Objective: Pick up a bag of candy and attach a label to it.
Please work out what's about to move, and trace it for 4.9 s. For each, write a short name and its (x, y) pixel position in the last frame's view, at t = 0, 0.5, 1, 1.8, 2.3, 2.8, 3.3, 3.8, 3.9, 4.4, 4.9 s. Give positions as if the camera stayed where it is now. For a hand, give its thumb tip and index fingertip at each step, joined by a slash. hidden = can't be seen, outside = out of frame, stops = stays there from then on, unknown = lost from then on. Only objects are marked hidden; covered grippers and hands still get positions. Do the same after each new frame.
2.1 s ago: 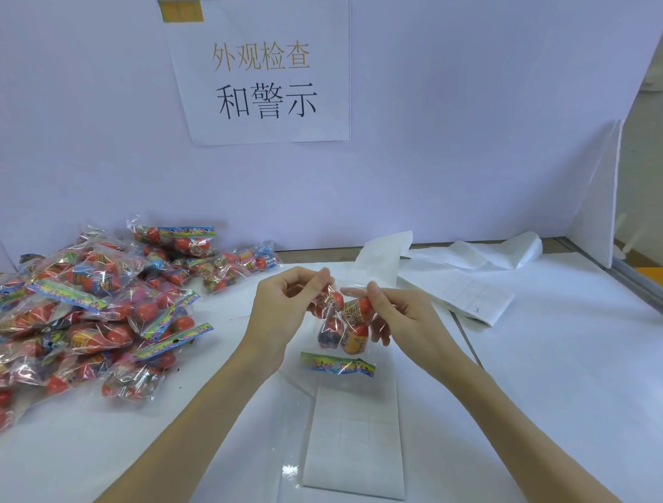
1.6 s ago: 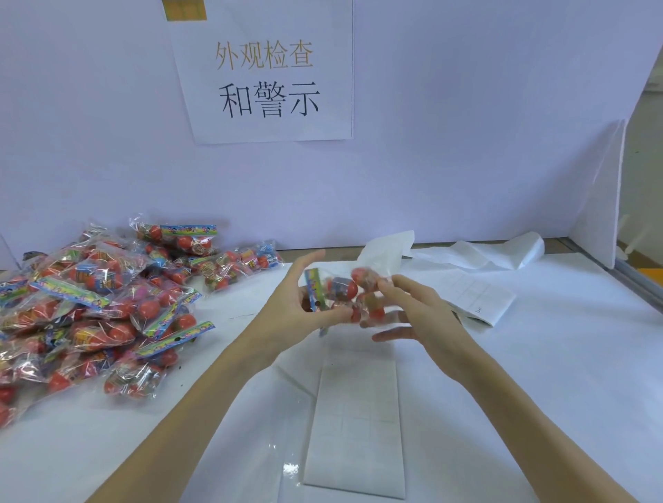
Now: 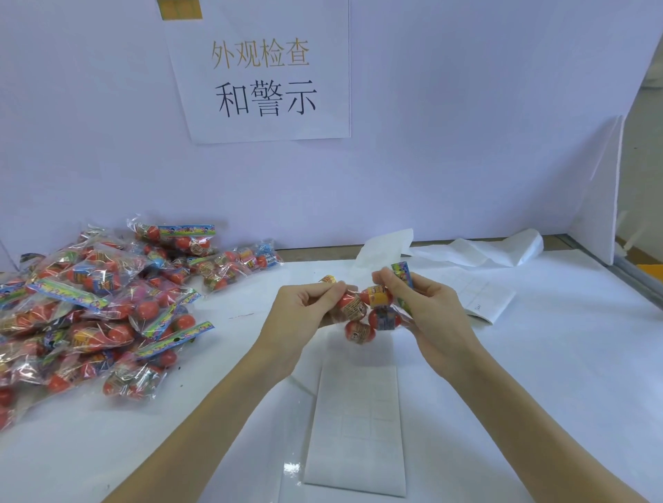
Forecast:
clear candy bag with colorful header: (365, 311) (338, 278) (321, 266) (343, 289) (339, 288) (340, 287) (338, 287) (329, 266) (304, 248) (325, 259) (336, 258)
long white label backing strip: (357, 410) (357, 410) (357, 396) (343, 404) stops
small white warning label: hidden (383, 321) (376, 316) (357, 314) (351, 312) (351, 311) (348, 311) (361, 283) (373, 278) (362, 280) (363, 277)
small white warning label: hidden (362, 319) (356, 315) hidden hidden hidden hidden (327, 318) stops
left hand: (340, 286)/(353, 288) (326, 276)/(327, 248) (346, 310)/(336, 278) (345, 307)/(344, 311) (338, 306)/(344, 308) (338, 300)/(340, 311) (330, 296)/(336, 312) (323, 290)/(332, 292) (316, 276)/(319, 264) (347, 280)/(324, 240) (346, 293)/(335, 242)
right hand: (383, 273)/(373, 277) (386, 271)/(379, 266) (374, 312)/(365, 308) (370, 308)/(359, 309) (355, 316)/(358, 306) (356, 311)/(348, 302) (357, 309)/(352, 292) (373, 287)/(373, 284) (384, 284)/(382, 278) (370, 280)/(376, 250) (373, 278)/(383, 245)

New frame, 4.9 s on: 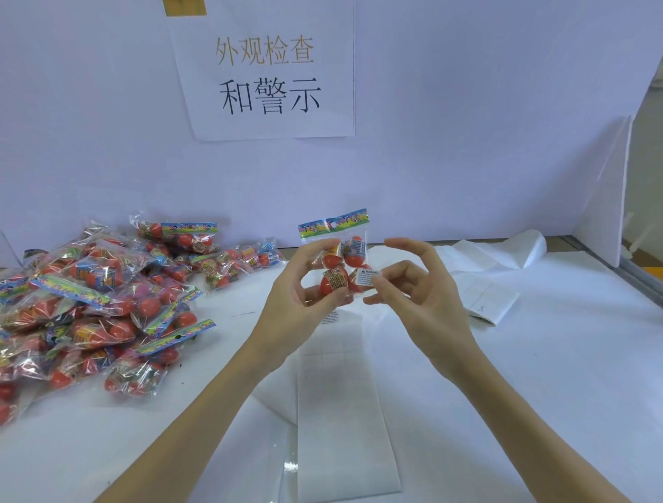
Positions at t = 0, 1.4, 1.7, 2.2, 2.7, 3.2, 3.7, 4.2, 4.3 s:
clear candy bag with colorful header: (339, 257) (344, 269) (339, 269) (343, 266) (348, 271) (352, 283) (657, 95) hidden hidden
clear candy bag with colorful header: (221, 268) (221, 268) (221, 268) (221, 268) (221, 268) (221, 268) (221, 268) (235, 274) (250, 277)
small white warning label: (366, 277) (363, 295) (364, 293) (366, 289) (372, 286) hidden hidden hidden hidden
left hand: (348, 292)/(338, 242) (360, 293)/(334, 251) (357, 295)/(331, 254) (361, 288)/(332, 252) (360, 291)/(339, 254) (359, 301)/(343, 253) (245, 277)/(234, 254) (248, 288)/(245, 287) (256, 281)/(262, 282)
right hand: (375, 278)/(386, 244) (368, 293)/(377, 259) (390, 277)/(418, 235) (361, 288)/(366, 298) (363, 279)/(384, 305) (357, 286)/(354, 291) (439, 234)/(400, 215) (365, 280)/(341, 287) (362, 283)/(341, 289)

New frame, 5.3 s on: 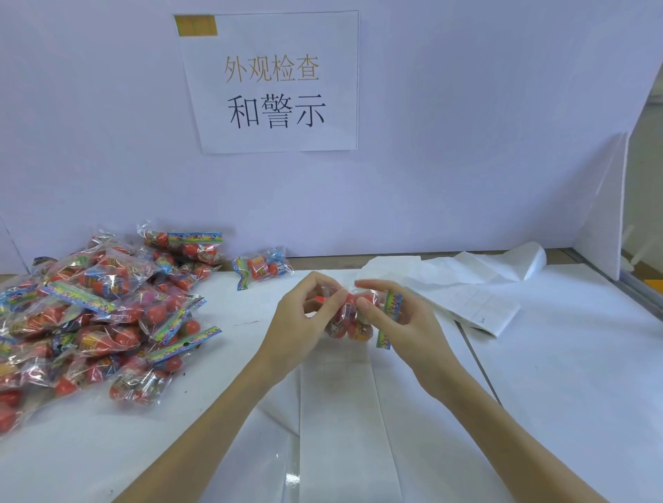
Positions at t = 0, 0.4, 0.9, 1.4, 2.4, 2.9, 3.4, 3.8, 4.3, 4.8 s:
clear candy bag with colorful header: (354, 316) (355, 315) (351, 326) (363, 336) (352, 333) (351, 334) (354, 334) (360, 325) (345, 309) (351, 336)
left hand: (343, 289)/(341, 294) (345, 302)/(341, 300) (334, 297)/(331, 292) (358, 312)/(350, 313) (346, 295)/(342, 305) (335, 294)/(334, 300) (335, 289)/(335, 302) (330, 288)/(332, 303) (324, 282)/(323, 298) (348, 288)/(345, 297)
right hand: (361, 297)/(359, 282) (364, 309)/(360, 301) (373, 296)/(366, 299) (368, 299)/(372, 286) (351, 315)/(351, 312) (361, 303)/(352, 303) (367, 291)/(353, 302) (378, 289)/(359, 292) (371, 286)/(356, 285) (372, 289)/(351, 310)

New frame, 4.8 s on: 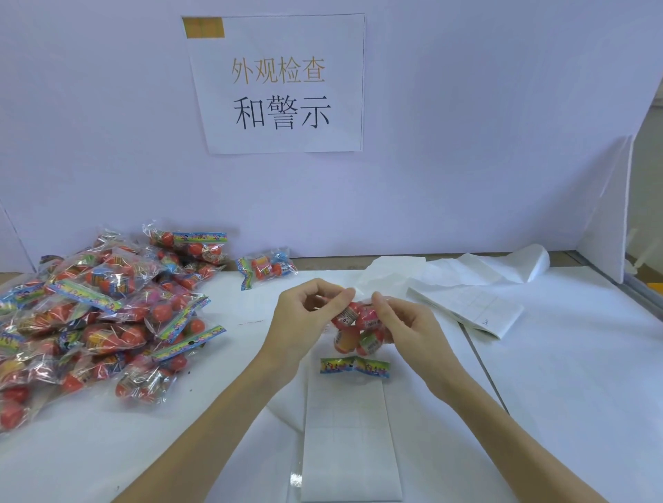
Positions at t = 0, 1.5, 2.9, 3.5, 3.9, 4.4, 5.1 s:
clear candy bag with colorful header: (357, 335) (340, 315) (351, 317) (361, 319) (359, 326) (375, 294) (362, 295)
left hand: (352, 288)/(349, 298) (315, 272)/(324, 283) (343, 307)/(341, 273) (330, 283)/(342, 292) (340, 289)/(344, 298) (346, 294)/(345, 303) (336, 285)/(330, 306)
right hand: (376, 290)/(355, 311) (373, 303)/(355, 318) (372, 295)/(370, 278) (381, 291)/(363, 295) (368, 304)/(362, 304) (394, 286)/(381, 285) (390, 284)/(365, 295)

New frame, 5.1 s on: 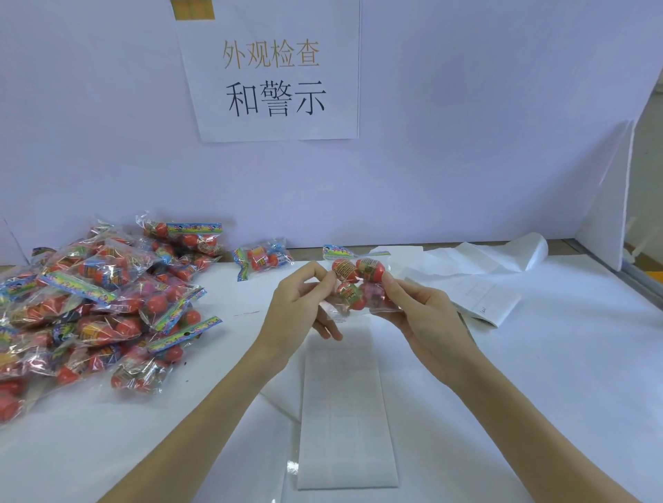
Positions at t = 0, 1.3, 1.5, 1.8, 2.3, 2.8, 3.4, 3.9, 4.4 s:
clear candy bag with colorful header: (358, 284) (351, 288) (348, 288) (353, 287) (349, 286) (303, 263) (326, 279) (328, 282) (331, 284)
small white warning label: hidden hidden (339, 317) (339, 317) (339, 317) (339, 317) (352, 308) (347, 312) (349, 317)
left hand: (332, 274)/(327, 296) (335, 269)/(328, 267) (321, 273)/(327, 281) (324, 273)/(318, 276) (346, 280)/(340, 272) (289, 271)/(318, 270) (340, 302)/(338, 302) (333, 298)/(334, 304) (338, 303)/(337, 308)
right hand: (386, 273)/(362, 285) (386, 289)/(372, 283) (386, 281)/(369, 284) (392, 277)/(378, 280) (364, 294)/(369, 276) (372, 305)/(365, 278) (368, 309)/(352, 302) (362, 312)/(352, 306) (360, 317)/(349, 310)

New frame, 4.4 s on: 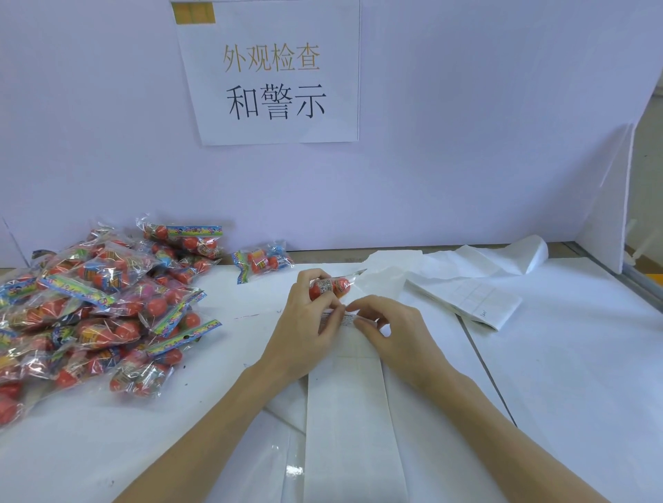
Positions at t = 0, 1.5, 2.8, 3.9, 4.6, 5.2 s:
clear candy bag with colorful header: (330, 287) (330, 284) (324, 284) (340, 274) (336, 274) (345, 278)
small white warning label: (349, 320) (354, 318) (346, 319) (360, 302) (361, 297) (370, 297)
left hand: (338, 306)/(337, 312) (338, 307)/(338, 316) (334, 296)/(333, 309) (347, 287)/(354, 267) (354, 293)/(352, 262) (362, 294)/(356, 261)
right hand: (360, 320)/(349, 313) (364, 319)/(359, 321) (355, 317)/(347, 312) (367, 298)/(379, 253) (380, 280)/(385, 269) (378, 278)/(365, 296)

